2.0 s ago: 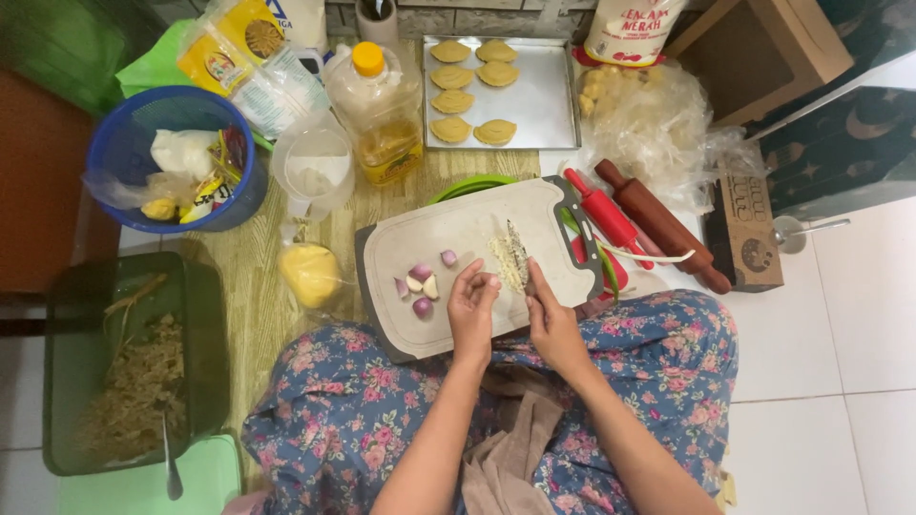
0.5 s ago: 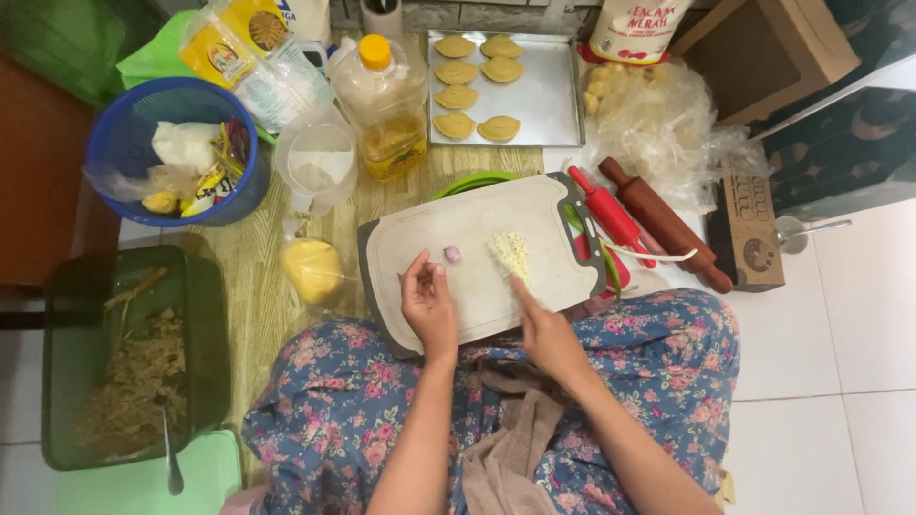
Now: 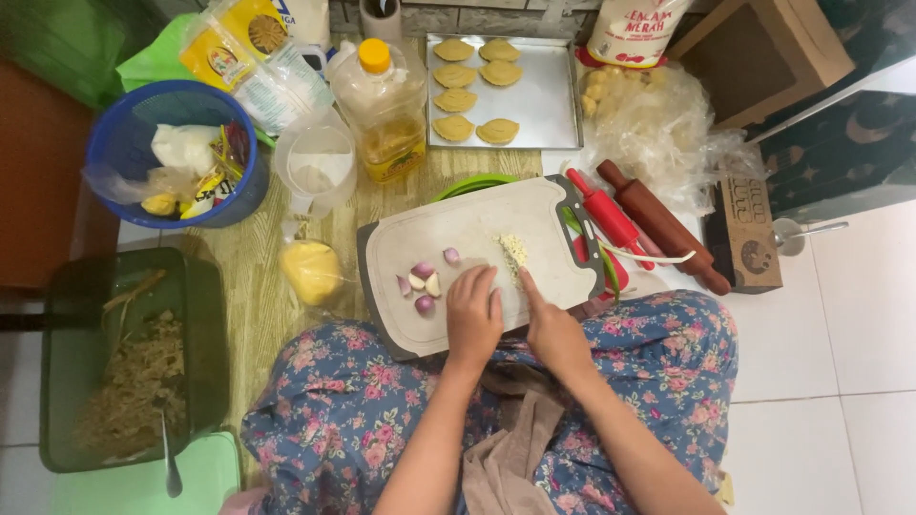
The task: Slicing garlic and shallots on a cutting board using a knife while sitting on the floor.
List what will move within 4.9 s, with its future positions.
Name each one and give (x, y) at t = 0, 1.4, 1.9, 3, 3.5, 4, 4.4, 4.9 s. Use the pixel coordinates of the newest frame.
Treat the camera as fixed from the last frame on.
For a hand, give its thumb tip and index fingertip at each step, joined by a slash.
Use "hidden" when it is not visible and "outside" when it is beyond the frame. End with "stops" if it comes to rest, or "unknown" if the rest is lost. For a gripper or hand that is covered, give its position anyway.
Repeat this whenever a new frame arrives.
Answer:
left hand: (497, 288)/(496, 267) (507, 319)/(490, 278) stops

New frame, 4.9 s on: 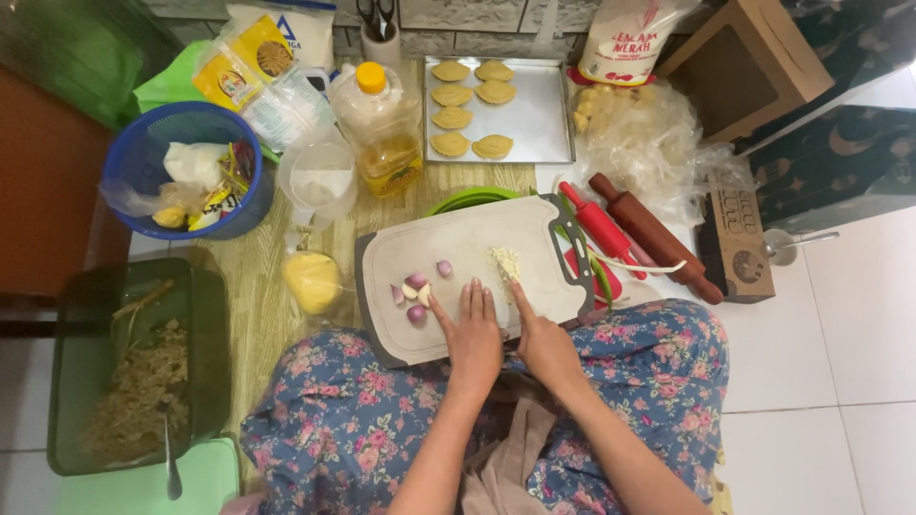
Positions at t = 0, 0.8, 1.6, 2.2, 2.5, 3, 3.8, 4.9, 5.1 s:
small kitchen knife with white handle: (514, 282) (518, 283) (531, 278) (518, 278) (508, 285) (512, 281) (524, 278) (546, 316) (552, 318)
left hand: (499, 329)/(485, 289) (503, 328)/(485, 290) (505, 328)/(487, 289) (500, 328)/(487, 290) (503, 326)/(487, 288) (504, 326)/(487, 288) (505, 329)/(486, 290) (511, 320)/(532, 276) (513, 305)/(520, 267)
right hand: (526, 328)/(512, 281) (532, 324)/(519, 280) (542, 315)/(529, 273) (528, 317)/(517, 279) (523, 327)/(507, 283) (520, 332)/(514, 282) (537, 317)/(524, 275) (549, 336)/(548, 278) (560, 342)/(559, 284)

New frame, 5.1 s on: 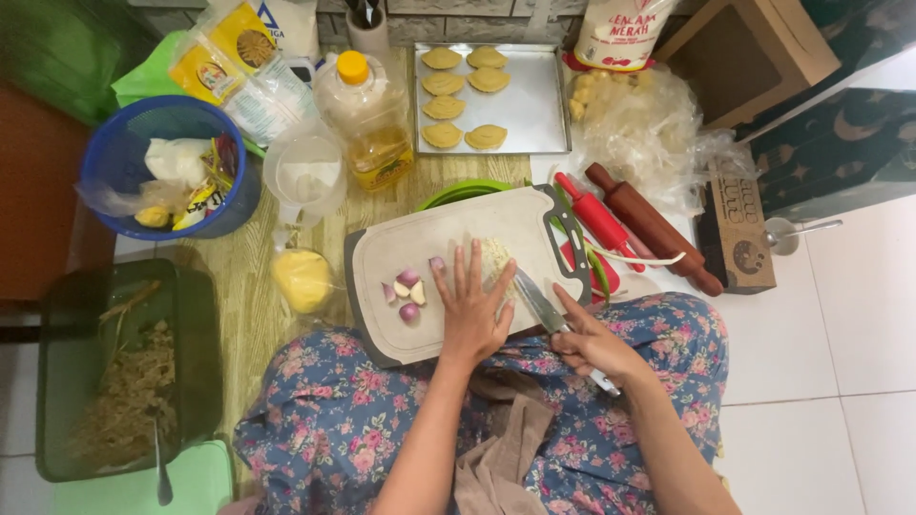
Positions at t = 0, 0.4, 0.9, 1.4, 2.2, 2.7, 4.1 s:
small kitchen knife with white handle: (548, 315) (554, 299) (550, 302) (572, 308) (532, 316) (526, 301) (508, 288)
left hand: (509, 302)/(516, 263) (522, 305)/(523, 265) (535, 312)/(535, 277) (518, 295)/(510, 260) (425, 283)/(492, 265) (484, 305)/(469, 267) (497, 323)/(477, 282)
right hand: (556, 339)/(555, 280) (559, 320)/(569, 287) (557, 323)/(569, 288) (588, 340)/(601, 310) (547, 331)/(540, 326) (542, 336)/(527, 301) (528, 338)/(511, 289)

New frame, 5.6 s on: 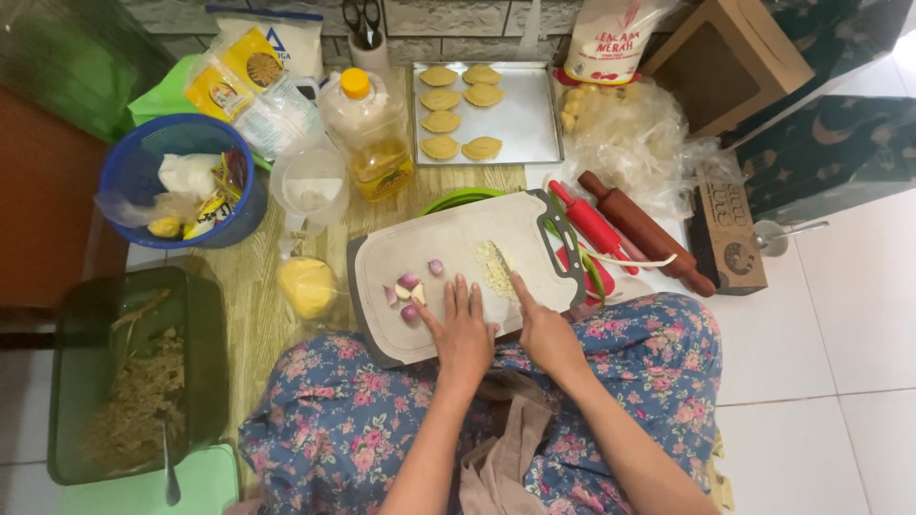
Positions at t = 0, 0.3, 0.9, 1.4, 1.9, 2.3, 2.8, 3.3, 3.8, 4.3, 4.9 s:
right hand: (526, 312)/(513, 275) (522, 330)/(506, 278) (518, 324)/(505, 277) (519, 332)/(501, 285) (526, 317)/(510, 276) (531, 313)/(516, 273) (529, 316)/(514, 276) (530, 312)/(513, 275) (524, 318)/(508, 279) (521, 333)/(503, 287) (521, 323)/(507, 280)

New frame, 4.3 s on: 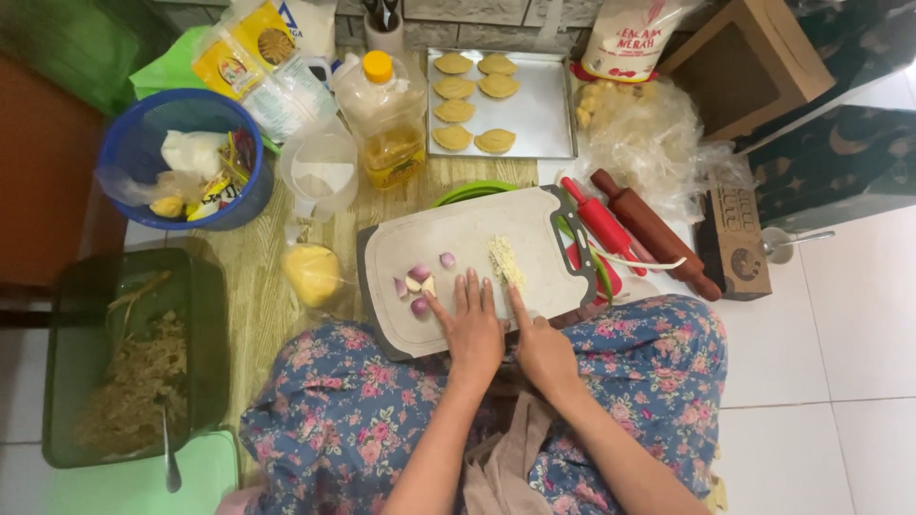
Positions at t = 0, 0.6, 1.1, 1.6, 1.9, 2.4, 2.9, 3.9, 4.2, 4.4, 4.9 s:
small kitchen knife with white handle: (511, 286) (517, 279) (510, 284) (516, 277) (514, 278) (519, 278) (518, 277) (508, 283) (520, 269) (521, 275) (519, 278)
right hand: (529, 331)/(513, 284) (530, 321)/(517, 278) (527, 329)/(510, 286) (532, 318)/(517, 276) (529, 321)/(516, 276) (533, 323)/(521, 275) (532, 322)/(518, 276) (526, 318)/(508, 280) (536, 307)/(520, 270) (535, 315)/(521, 272) (532, 315)/(518, 276)

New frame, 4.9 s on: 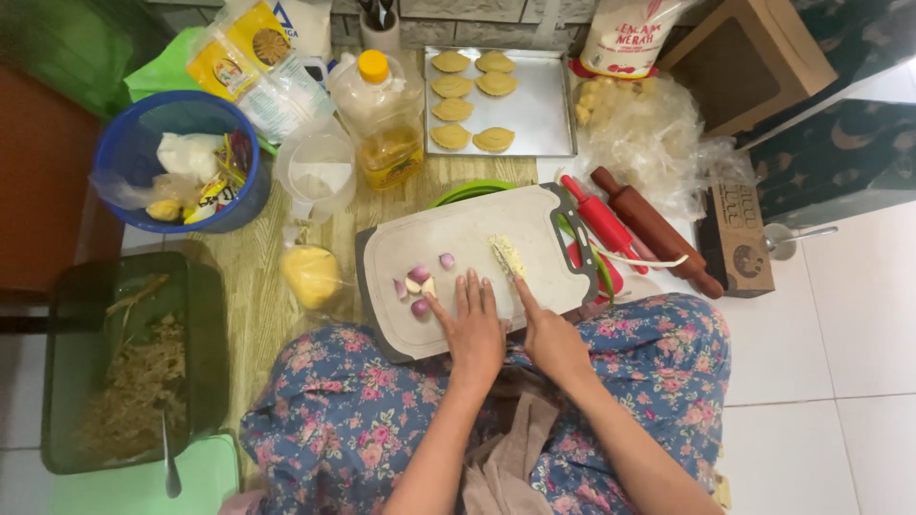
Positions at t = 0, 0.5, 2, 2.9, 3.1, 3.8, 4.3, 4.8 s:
small kitchen knife with white handle: (517, 279) (526, 275) (524, 273) (527, 277) (527, 273) (526, 279) (535, 274) (528, 277)
right hand: (530, 316)/(516, 277) (540, 317)/(525, 276) (538, 313)/(524, 274) (537, 319)/(528, 274) (541, 311)/(529, 272) (542, 321)/(527, 277) (551, 317)/(536, 274) (540, 319)/(528, 276)

